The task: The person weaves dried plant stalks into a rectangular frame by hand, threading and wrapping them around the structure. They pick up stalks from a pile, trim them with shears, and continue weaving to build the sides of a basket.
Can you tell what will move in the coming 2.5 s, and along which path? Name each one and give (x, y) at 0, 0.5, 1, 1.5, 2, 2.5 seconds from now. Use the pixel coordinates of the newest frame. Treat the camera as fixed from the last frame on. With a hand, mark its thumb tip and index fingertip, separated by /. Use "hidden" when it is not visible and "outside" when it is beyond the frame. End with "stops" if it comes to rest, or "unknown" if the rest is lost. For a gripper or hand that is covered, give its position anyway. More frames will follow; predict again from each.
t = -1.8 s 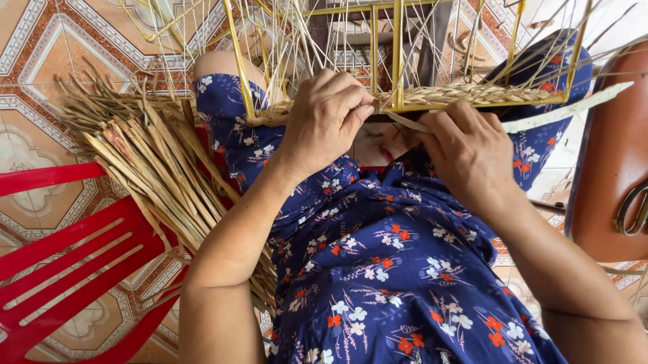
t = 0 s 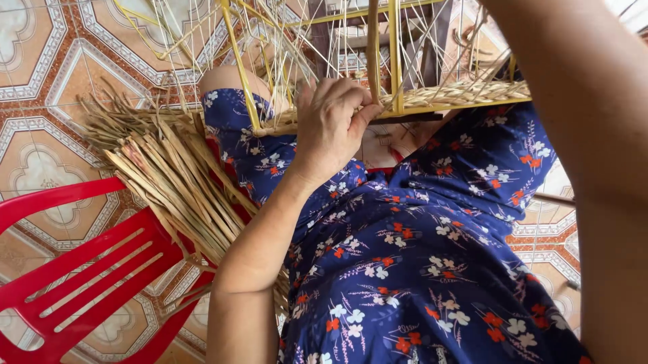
dried plant stalk: hidden hidden (373, 47) (373, 48) (344, 40) (370, 45)
left hand: (381, 107)/(369, 108) (383, 102)/(371, 102) (380, 117)/(370, 108) (383, 117)/(367, 91) (378, 113)/(371, 103) (375, 107)/(367, 105)

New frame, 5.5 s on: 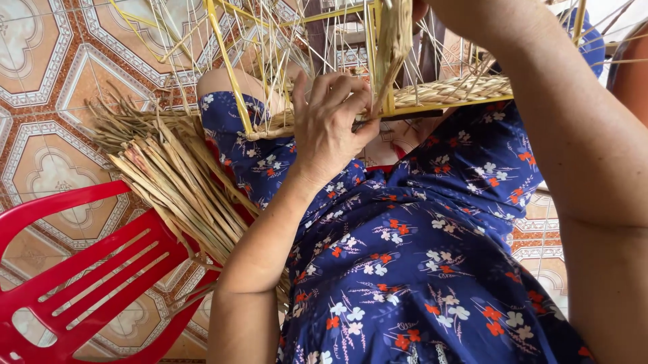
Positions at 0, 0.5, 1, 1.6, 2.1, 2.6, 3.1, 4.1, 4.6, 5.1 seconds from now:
yellow wire basket frame with woven edge: (387, 59) (388, 59) (384, 56) (382, 57) (381, 57) (379, 60) (382, 53) (380, 52) (381, 45) (377, 46)
dried plant stalk: hidden (381, 41) (386, 49) (403, 25) (400, 34) (415, 218) (493, 160) hidden hidden (383, 1)
left hand: (375, 120)/(365, 112) (371, 119)/(363, 101) (379, 113)/(369, 112) (377, 111)/(365, 115) (377, 107)/(362, 113) (379, 111)/(360, 115) (385, 117)/(370, 112) (383, 117)/(366, 108) (390, 103)/(367, 102) (386, 83)/(375, 91)

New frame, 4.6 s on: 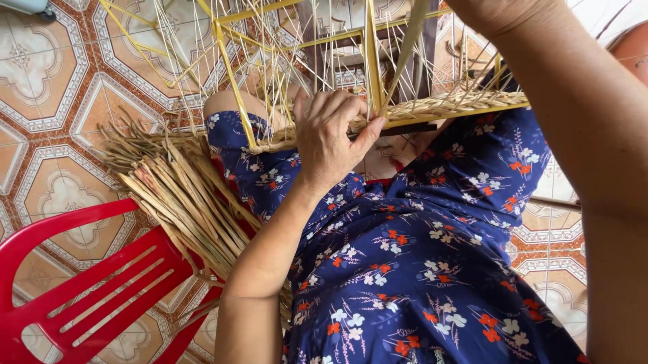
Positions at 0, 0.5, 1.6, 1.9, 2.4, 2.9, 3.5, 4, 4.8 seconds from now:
yellow wire basket frame with woven edge: (374, 66) (370, 67) (375, 80) (375, 80) (366, 81) (369, 82) (373, 77) stops
dried plant stalk: hidden (373, 28) (408, 79) (414, 152) (379, 78) (369, 82) (369, 77) (368, 74) (371, 92)
left hand: (384, 119)/(363, 118) (380, 101)/(370, 108) (377, 144)/(367, 127) (376, 139)/(367, 134) (372, 143)/(362, 127) (370, 142)/(362, 124) (368, 135)/(356, 117) (374, 132)/(363, 126) (379, 132)/(363, 127)

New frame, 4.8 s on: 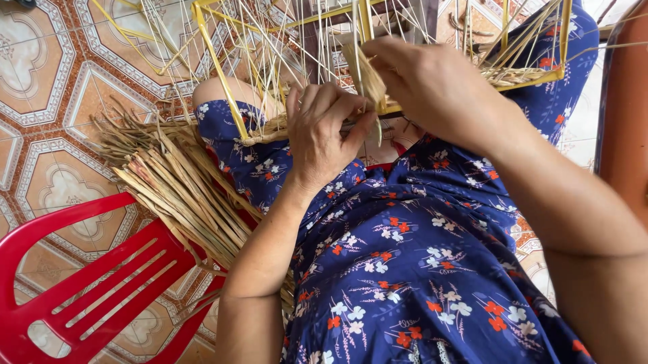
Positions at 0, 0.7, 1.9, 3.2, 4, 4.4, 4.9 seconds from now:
dried plant stalk: (364, 71) (465, 219) (399, 35) (406, 45) (391, 58) (389, 57) (387, 53)
left hand: (375, 115)/(358, 110) (371, 113)/(349, 116) (380, 105)/(378, 97) (387, 113)/(379, 109) (385, 121)/(373, 102) (377, 116)/(369, 102) (384, 117)/(368, 110)
right hand: (383, 72)/(382, 55) (534, 228)/(505, 244) (410, 54)/(408, 47) (411, 4)/(403, 20) (386, 17)/(377, 36) stops

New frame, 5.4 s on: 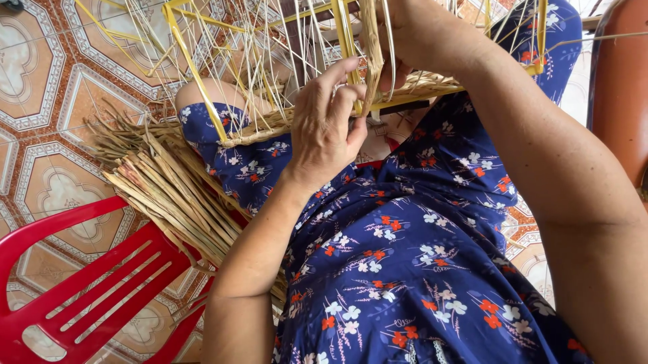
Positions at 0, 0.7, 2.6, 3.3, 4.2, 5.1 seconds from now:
dried plant stalk: (373, 51) (393, 58) (385, 47) (385, 53) (442, 169) (371, 29)
left hand: (362, 115)/(359, 94) (369, 106)/(362, 88) (379, 118)/(370, 101) (375, 112)/(361, 96) (380, 102)/(368, 92) (387, 83)/(381, 101)
right hand: (373, 38)/(364, 44) (382, 135)/(377, 124) (386, 2)/(389, 3) (388, 2)/(387, 27) (475, 194)/(471, 227) (397, 57)/(375, 22)

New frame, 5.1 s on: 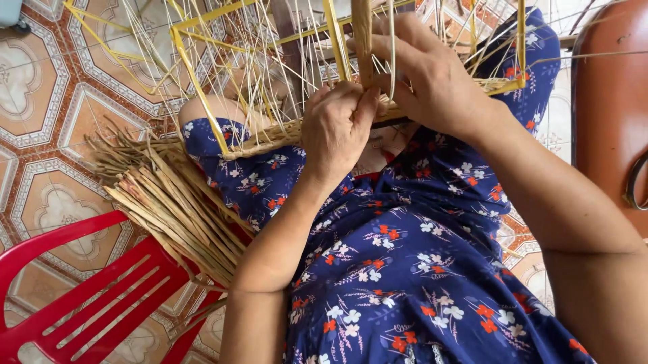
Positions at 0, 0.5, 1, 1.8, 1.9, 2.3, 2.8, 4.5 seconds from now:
dried plant stalk: (362, 40) (370, 57) (387, 41) (389, 57) (385, 61) (389, 84) (415, 193) (391, 51)
left hand: (379, 90)/(375, 108) (382, 128)/(383, 110) (385, 123)/(377, 116) (385, 125)/(371, 97) (382, 125)/(369, 94) (378, 121)/(372, 105) (380, 113)/(374, 110) (398, 129)/(382, 105)
right hand: (388, 66)/(365, 33) (375, 24)/(384, 23) (417, 3)/(427, 23) (397, 23)/(392, 48) (392, 32)/(392, 49) (441, 87)/(446, 90) (460, 244)/(444, 241) (401, 10)/(399, 3)

